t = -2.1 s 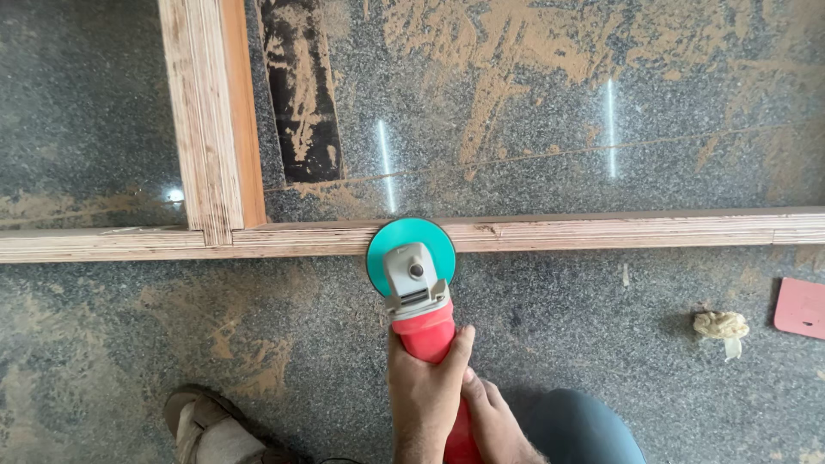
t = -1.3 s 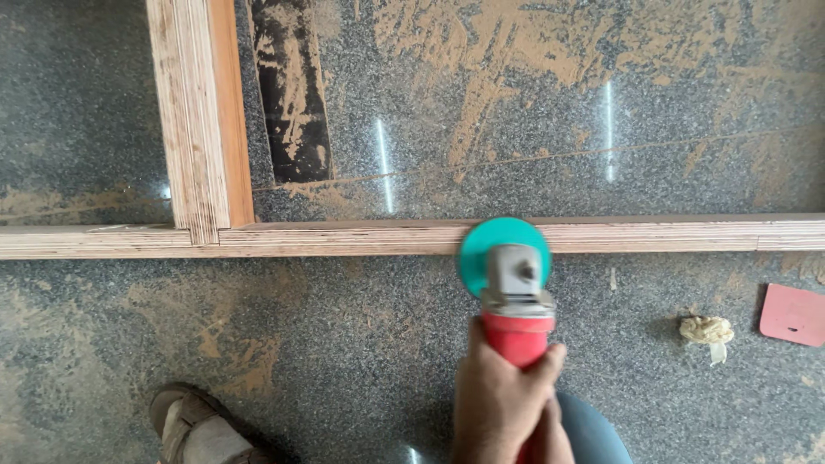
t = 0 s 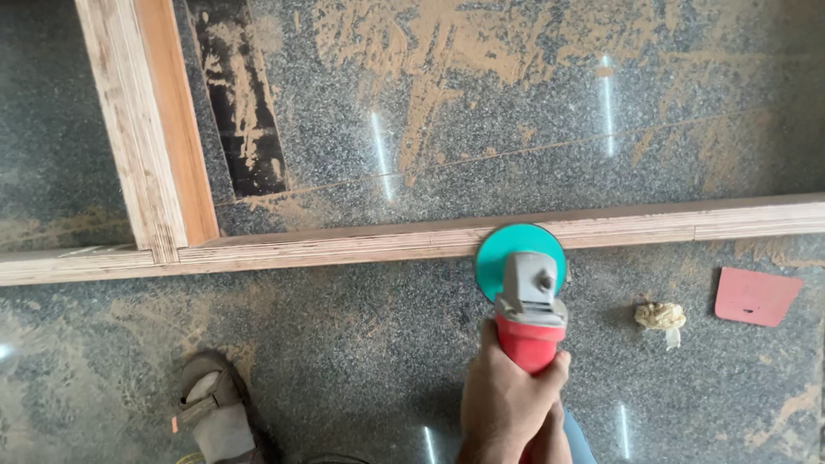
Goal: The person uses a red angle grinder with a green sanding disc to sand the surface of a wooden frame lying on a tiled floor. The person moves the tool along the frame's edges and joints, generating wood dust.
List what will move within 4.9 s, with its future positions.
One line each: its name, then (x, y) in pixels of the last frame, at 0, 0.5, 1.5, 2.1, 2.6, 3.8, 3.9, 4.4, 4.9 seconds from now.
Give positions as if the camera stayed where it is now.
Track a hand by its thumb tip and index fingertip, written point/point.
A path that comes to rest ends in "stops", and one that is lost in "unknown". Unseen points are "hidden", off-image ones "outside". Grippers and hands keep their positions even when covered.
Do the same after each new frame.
red angle grinder with green sanding disc: (528, 338) (378, 345) (478, 328) (552, 330) (582, 334) (680, 331) (629, 330) (737, 337) (738, 330)
left hand: (560, 354)/(510, 326) (413, 340)/(391, 327) (507, 367)/(483, 331) (607, 332)/(575, 317) (643, 340)/(616, 330) (769, 344)/(717, 319) (721, 332)/(675, 316) (822, 352)/(759, 327) outside/(777, 320)
right hand: (553, 385)/(521, 364) (428, 390)/(409, 393) (518, 355)/(486, 347) (589, 362)/(560, 372) (612, 369)/(575, 375) (687, 370)/(644, 357) (649, 374)/(614, 375) (754, 381)/(705, 362) (744, 366)/(693, 352)

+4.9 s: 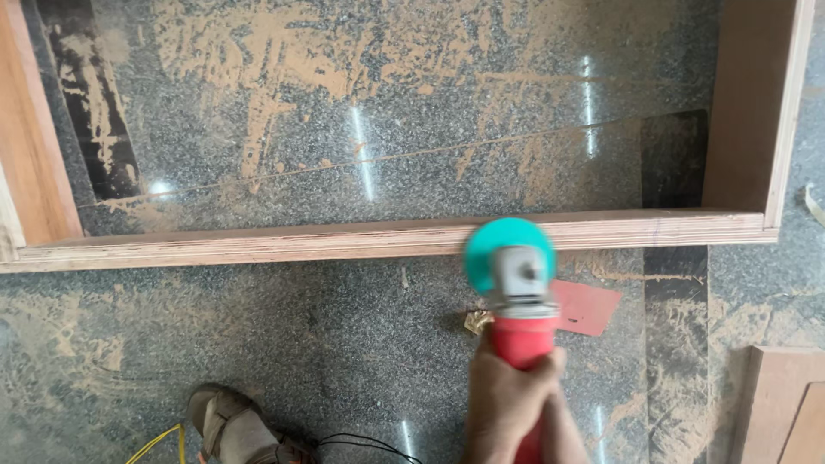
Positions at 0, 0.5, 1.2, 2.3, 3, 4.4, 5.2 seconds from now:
red angle grinder with green sanding disc: (522, 335) (419, 328) (580, 335) (465, 342) (465, 329) (583, 335) (650, 330)
left hand: (557, 353)/(530, 327) (446, 338)/(428, 322) (614, 354)/(569, 323) (506, 343)/(484, 319) (491, 338)/(466, 316) (665, 339)/(630, 328) (733, 344)/(688, 324)
right hand: (538, 369)/(510, 355) (452, 362)/(428, 372) (606, 375)/(568, 364) (512, 380)/(489, 384) (509, 359)/(482, 351) (620, 375)/(591, 379) (674, 374)/(626, 368)

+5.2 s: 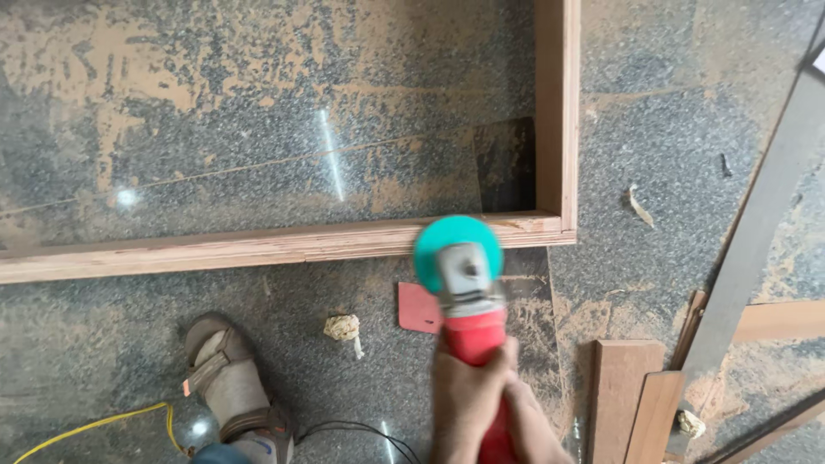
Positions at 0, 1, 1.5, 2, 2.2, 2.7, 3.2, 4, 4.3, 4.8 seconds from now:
red angle grinder with green sanding disc: (473, 331) (498, 335) (527, 327) (477, 326) (420, 341) (567, 326) (332, 337) (260, 332) (171, 274) (122, 331)
left hand: (510, 345)/(486, 326) (551, 339)/(519, 316) (573, 342)/(538, 316) (513, 338)/(482, 317) (458, 346)/(442, 337) (599, 349)/(557, 321) (361, 345)/(358, 334) (288, 341)/(296, 327) (188, 278)/(199, 257) (145, 327)/(147, 308)
right hand: (505, 372)/(472, 367) (535, 370)/(501, 367) (557, 371)/(523, 363) (508, 367)/(473, 365) (458, 377)/(438, 382) (583, 374)/(544, 363) (372, 375)/(367, 396) (379, 293)/(403, 211) (367, 281)/(391, 213) (325, 316)/(354, 253)

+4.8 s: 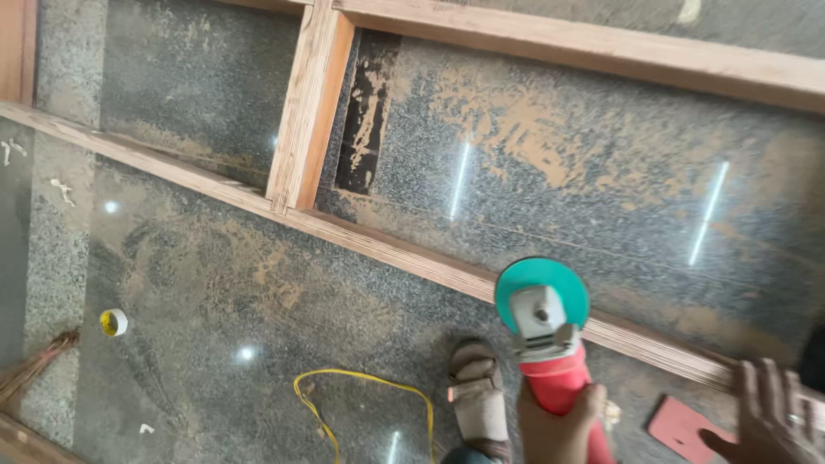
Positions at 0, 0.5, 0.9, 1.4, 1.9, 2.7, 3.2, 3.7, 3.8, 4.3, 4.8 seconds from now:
red angle grinder with green sanding disc: (556, 375) outside outside (313, 454) (219, 347) (99, 148) (281, 264) (308, 252) (310, 245) (323, 214) (310, 206)
left hand: (598, 390)/(575, 365) outside outside (315, 439)/(291, 387) (239, 311)/(241, 301) (105, 139)/(96, 166) (291, 242)/(299, 255) (313, 231)/(319, 241) (316, 224)/(323, 234) (299, 190)/(309, 199) (295, 183)/(306, 193)
right hand: (630, 405)/(675, 364) outside outside (296, 446)/(335, 409) (339, 347)/(365, 333) outside (306, 142)/(287, 122) (338, 168)/(292, 159) (345, 169)/(299, 159) (366, 210)/(381, 228) (341, 195)/(360, 217)

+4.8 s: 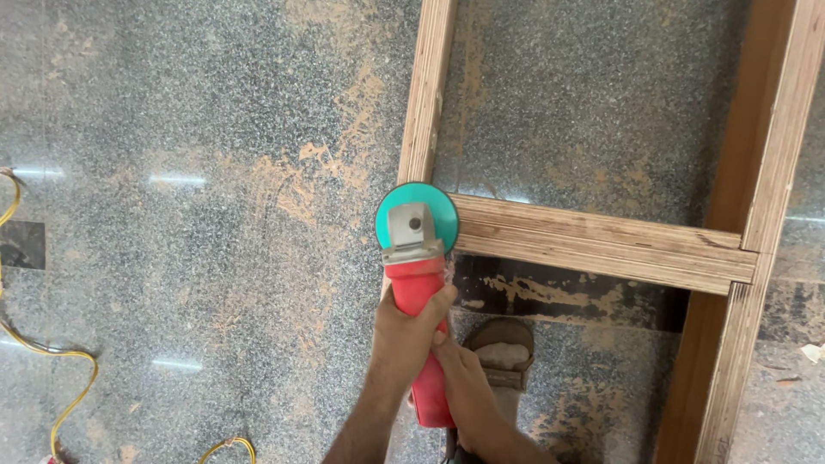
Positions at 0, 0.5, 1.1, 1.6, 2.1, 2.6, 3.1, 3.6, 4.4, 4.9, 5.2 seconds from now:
red angle grinder with green sanding disc: (418, 291) (484, 302) (494, 305) (474, 303) (531, 311) (565, 321) (533, 324) (564, 319) (611, 325) (652, 329) (644, 327)
left hand: (448, 291)/(436, 289) (520, 314)/(499, 299) (521, 315)/(511, 314) (500, 306)/(495, 307) (568, 322)/(558, 320) (601, 341)/(584, 328) (570, 337)/(561, 337) (606, 334)/(592, 331) (664, 347)/(648, 340) (712, 353)/(683, 332) (702, 353)/(673, 337)
right hand: (441, 336)/(415, 361) (502, 345)/(464, 353) (509, 346)/(471, 356) (499, 346)/(468, 350) (545, 356)/(505, 369) (576, 370)/(527, 373) (552, 368)/(511, 385) (580, 368)/(532, 382) (627, 382)/(581, 366) (654, 384)/(605, 363) (652, 381)/(608, 358)

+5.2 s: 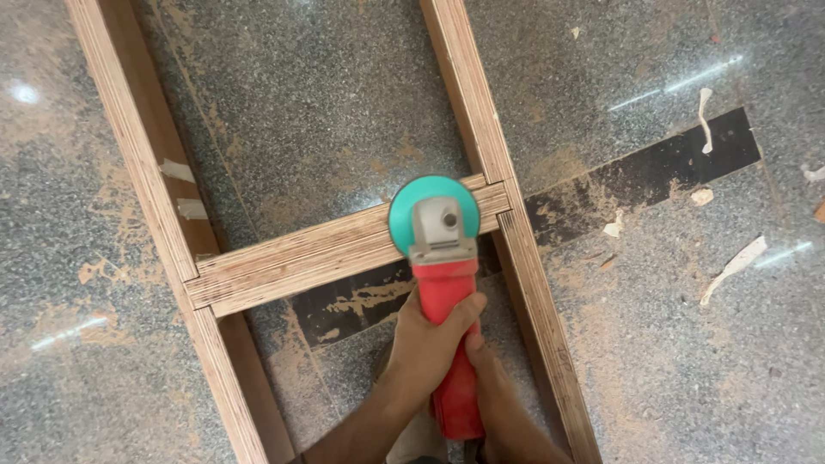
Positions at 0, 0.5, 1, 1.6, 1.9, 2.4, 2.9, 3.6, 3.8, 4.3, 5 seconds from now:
red angle grinder with green sanding disc: (446, 291) (464, 282) (474, 278) (463, 300) (484, 279) (419, 292) (409, 321) (305, 346) (258, 370) (354, 341) (372, 328)
left hand: (475, 299)/(462, 292) (497, 287)/(484, 276) (505, 287)/(490, 276) (496, 309)/(485, 299) (515, 289)/(501, 275) (446, 299)/(436, 295) (440, 328)/(433, 328) (328, 349)/(332, 348) (278, 364)/(289, 357) (371, 347)/(370, 343) (399, 334)/(394, 328)
right hand: (477, 334)/(451, 327) (492, 319)/(459, 320) (495, 317)/(457, 325) (487, 333)/(443, 311) (506, 326)/(471, 319) (449, 332)/(416, 338) (443, 356)/(409, 376) (346, 380)/(334, 416) (306, 400)/(304, 433) (396, 381)/(372, 403) (406, 361)/(376, 397)

